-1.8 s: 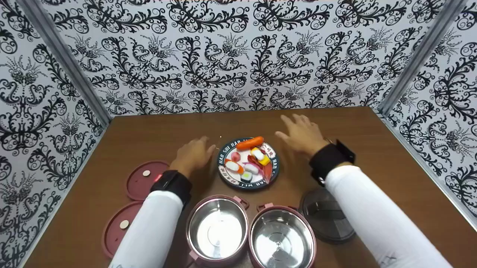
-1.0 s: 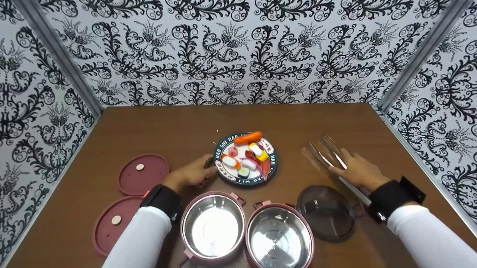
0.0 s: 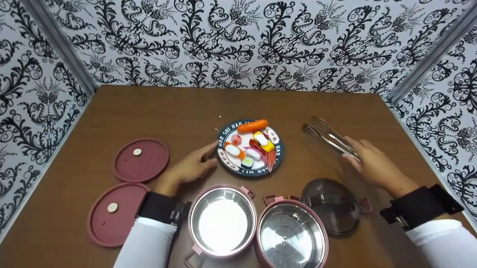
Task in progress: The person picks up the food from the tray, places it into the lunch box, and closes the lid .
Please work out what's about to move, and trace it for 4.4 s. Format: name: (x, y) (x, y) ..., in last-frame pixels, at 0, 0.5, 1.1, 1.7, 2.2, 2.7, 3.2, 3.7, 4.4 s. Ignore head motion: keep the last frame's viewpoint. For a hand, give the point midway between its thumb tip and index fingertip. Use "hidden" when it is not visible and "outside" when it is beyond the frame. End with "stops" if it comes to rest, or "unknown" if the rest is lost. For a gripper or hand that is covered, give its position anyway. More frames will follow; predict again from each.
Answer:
metal tongs: (352, 153) (315, 150) (306, 155) (306, 158) (286, 209) (277, 214) (277, 211) (301, 166) (306, 147)
yellow egg sushi with white rice: (262, 141) (262, 141) (262, 141) (258, 140) (224, 196) (217, 212) stops
right hand: (345, 148) (310, 150) (299, 154) (301, 157) (278, 208) (266, 214) (265, 211) (288, 165) (296, 146)

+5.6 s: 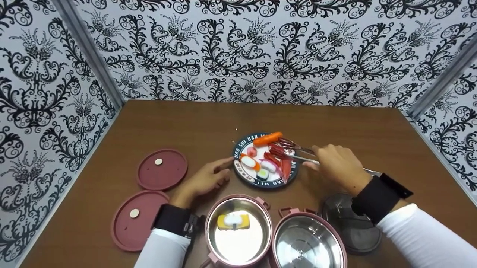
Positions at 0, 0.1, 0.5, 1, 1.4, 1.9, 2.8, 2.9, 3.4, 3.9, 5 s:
metal tongs: (317, 157) (316, 158) (318, 159) (325, 159) (314, 175) (294, 218) (288, 234) (288, 233) (306, 170) (319, 149) (310, 149)
dark red meat slice: (278, 150) (278, 151) (278, 150) (280, 149) (258, 158) (229, 215) (225, 239) stops
right hand: (312, 163) (312, 164) (311, 167) (313, 164) (303, 177) (282, 223) (274, 237) (274, 236) (293, 171) (309, 150) (301, 152)

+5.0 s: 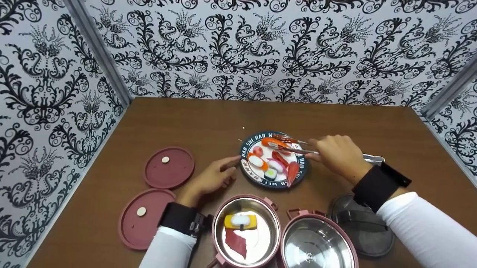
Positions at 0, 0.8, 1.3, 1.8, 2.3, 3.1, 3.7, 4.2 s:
metal tongs: (319, 150) (327, 177) (314, 217) (313, 218) (316, 219) (359, 181) (358, 171) (341, 168)
orange sausage: (276, 144) (261, 161) (244, 217) (246, 228) (244, 233) stops
right hand: (310, 153) (317, 181) (298, 220) (296, 225) (300, 223) (342, 183) (341, 173) (330, 171)

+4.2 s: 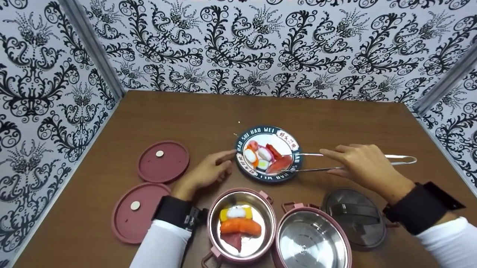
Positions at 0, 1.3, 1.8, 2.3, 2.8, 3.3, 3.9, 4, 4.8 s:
metal tongs: (335, 162) (335, 170) (319, 210) (316, 213) (339, 171) (325, 161) (321, 161) (322, 161) (340, 178)
pink fish slice: (279, 165) (262, 166) (242, 224) (248, 232) (252, 246) stops
right hand: (325, 165) (323, 173) (309, 213) (307, 221) (314, 170) (314, 161) (311, 163) (311, 163) (329, 178)

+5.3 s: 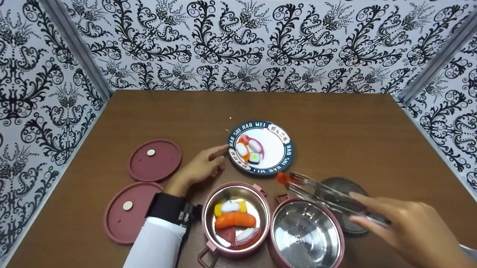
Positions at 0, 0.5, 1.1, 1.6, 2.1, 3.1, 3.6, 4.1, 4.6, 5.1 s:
metal tongs: (361, 208) (375, 233) (373, 221) (348, 181) (313, 155) (299, 153) (316, 161) (356, 209) (372, 230) (371, 225)
red bacon strip: (288, 179) (297, 213) (295, 238) stops
purple and white sushi: (255, 146) (255, 146) (255, 146) (255, 146) (255, 146) (257, 146) (266, 147) (284, 187) (299, 218) (288, 220)
right hand: (353, 211) (365, 238) (362, 226) (333, 181) (303, 157) (291, 159) (304, 162) (345, 211) (359, 233) (356, 226)

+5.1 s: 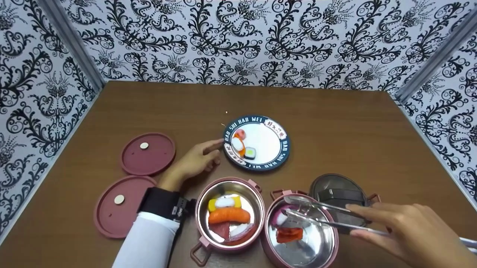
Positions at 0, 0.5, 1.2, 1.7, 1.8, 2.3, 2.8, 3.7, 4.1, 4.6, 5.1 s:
metal tongs: (365, 223) (336, 177) (291, 152) (286, 151) (285, 151) (288, 153) (310, 168) (362, 232) (358, 216) (323, 168) (303, 160)
orange shrimp sushi with white rice: (238, 144) (238, 144) (238, 144) (238, 144) (238, 144) (236, 146) (247, 155) (282, 226) stops
right hand: (351, 223) (323, 178) (279, 153) (273, 151) (273, 152) (275, 154) (297, 170) (355, 236) (347, 220) (310, 168) (290, 161)

